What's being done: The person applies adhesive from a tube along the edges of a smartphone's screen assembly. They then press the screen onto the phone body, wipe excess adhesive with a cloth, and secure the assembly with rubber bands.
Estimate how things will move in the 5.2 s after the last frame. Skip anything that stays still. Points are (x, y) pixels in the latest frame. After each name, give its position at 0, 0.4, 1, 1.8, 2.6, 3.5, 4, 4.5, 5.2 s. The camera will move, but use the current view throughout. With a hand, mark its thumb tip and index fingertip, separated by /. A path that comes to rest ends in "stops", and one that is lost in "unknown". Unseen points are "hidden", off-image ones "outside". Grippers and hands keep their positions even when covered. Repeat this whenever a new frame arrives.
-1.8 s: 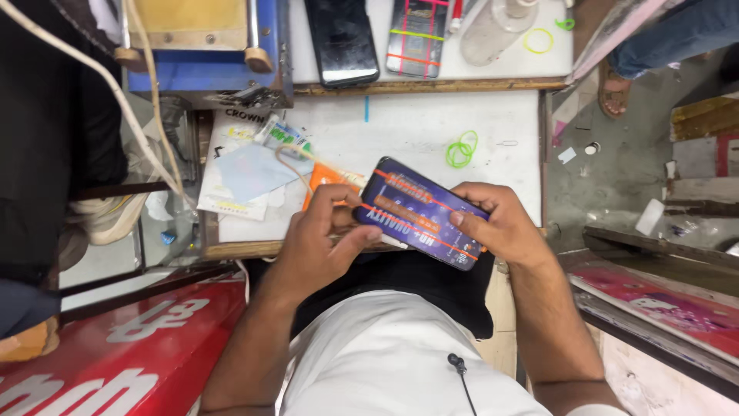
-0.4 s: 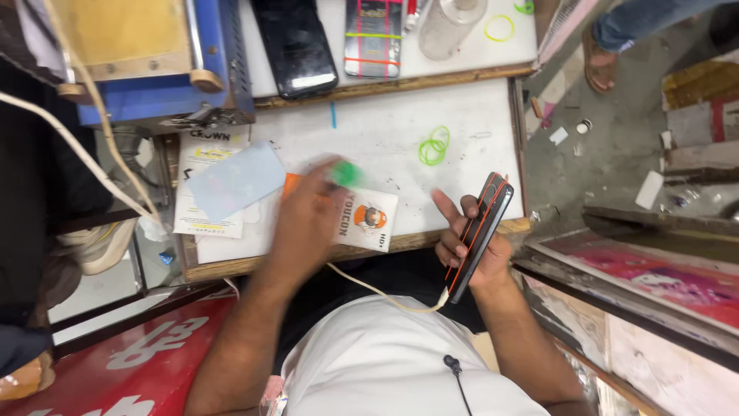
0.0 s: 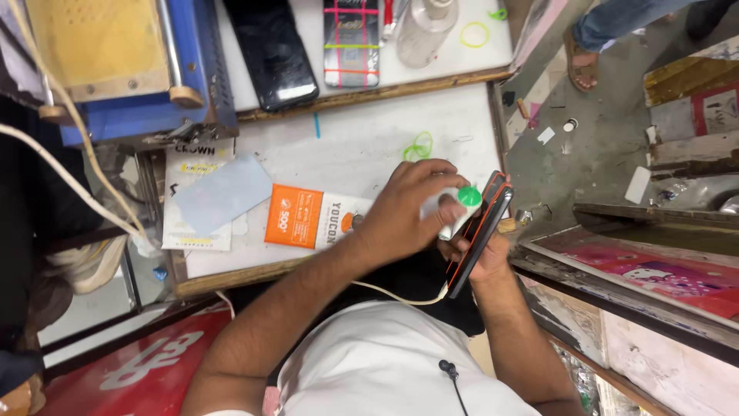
smartphone with purple card and orange rubber bands: (480, 235) (485, 226) (470, 225) (468, 223) (467, 211) (448, 214) stops
white adhesive tube with green nozzle: (458, 211) (469, 202) (456, 202) (455, 201) (475, 98) stops
stained beige cloth: hidden hidden hidden hidden outside (338, 78) outside outside (384, 25)
white charging cable: (398, 298) (394, 282) stops
left hand: (454, 201)/(456, 175) (466, 137)/(469, 130) (474, 147)/(481, 142) (483, 161)/(489, 146) outside (346, 43)/(314, 51) outside outside outside
right hand: (486, 227)/(472, 211) (499, 218)/(485, 202) (487, 217)/(470, 208) (485, 216)/(468, 206) (484, 198)/(469, 180) (458, 205)/(442, 187) stops

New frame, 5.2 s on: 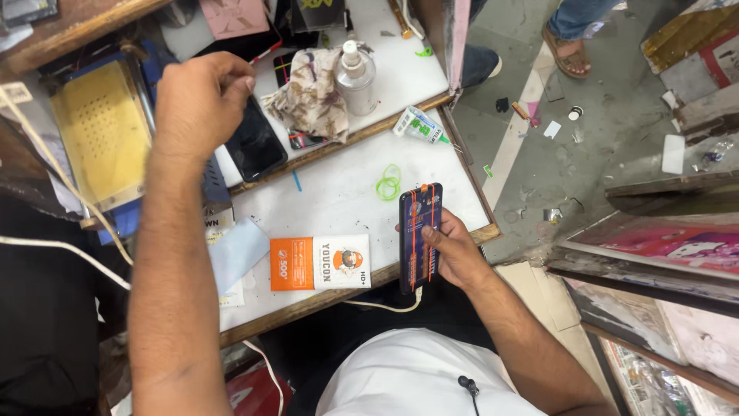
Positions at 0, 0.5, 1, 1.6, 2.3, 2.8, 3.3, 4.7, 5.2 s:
smartphone with purple card and orange rubber bands: (419, 238) (418, 233) (422, 236) (422, 234) (425, 233) (424, 237) (413, 246) (428, 205) (435, 181)
stained beige cloth: (309, 95) (300, 82) (330, 51) (369, 55) (375, 50) (213, 139) (395, 269) (388, 295) (411, 272)
white charging cable: (381, 306) (383, 305) (385, 304) (385, 302) (385, 303) (378, 323) (419, 321) (329, 304) (365, 297)
left hand: (254, 82)/(247, 74) (311, 109)/(293, 100) (323, 27)/(312, 8) (349, 35)/(339, 41) (356, 26)/(347, 31) (214, 160)/(204, 175) (394, 274)/(392, 266) (395, 247)/(386, 258) (404, 265)/(392, 268)
right hand: (424, 228)/(412, 215) (423, 227)/(412, 213) (426, 226)/(414, 213) (428, 226)/(416, 213) (430, 222)/(418, 208) (433, 221)/(417, 214) (417, 227)/(407, 216) (424, 195)/(420, 177) (439, 166)/(432, 149)

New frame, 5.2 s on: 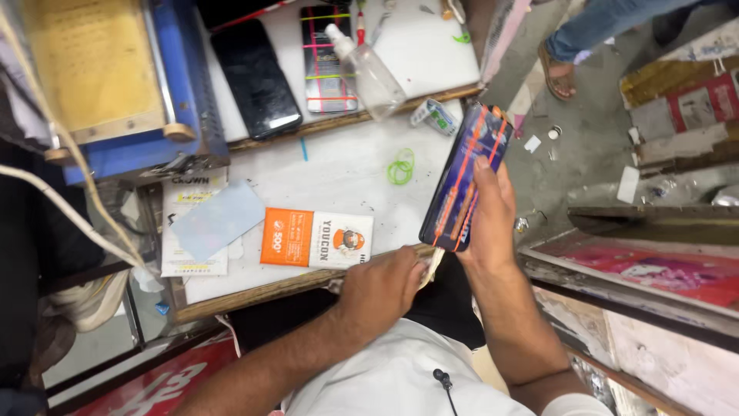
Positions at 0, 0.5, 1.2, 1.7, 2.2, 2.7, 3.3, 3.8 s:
smartphone with purple card and orange rubber bands: (466, 178) (444, 191) (447, 199) (438, 208) (410, 246) (407, 193) (402, 221) (386, 233)
stained beige cloth: (428, 266) (402, 276) (399, 289) (395, 301) (352, 223) (355, 277) (312, 177) (350, 250)
white charging cable: (374, 285) (417, 283) (414, 289) (404, 318) (351, 320) (354, 237) (357, 144) (301, 171)
left hand: (422, 258)/(407, 259) (398, 227)/(400, 237) (420, 212)/(411, 218) (420, 214)/(408, 228) (361, 126)/(361, 141) (376, 257)/(368, 250) (304, 179)/(299, 175) (343, 190)/(335, 208)
right hand: (477, 163)/(468, 145) (452, 172)/(439, 156) (452, 186)/(441, 169) (443, 185)/(428, 190) (413, 225)/(399, 200) (423, 198)/(423, 172) (416, 240)/(395, 207) (384, 232)/(380, 202)

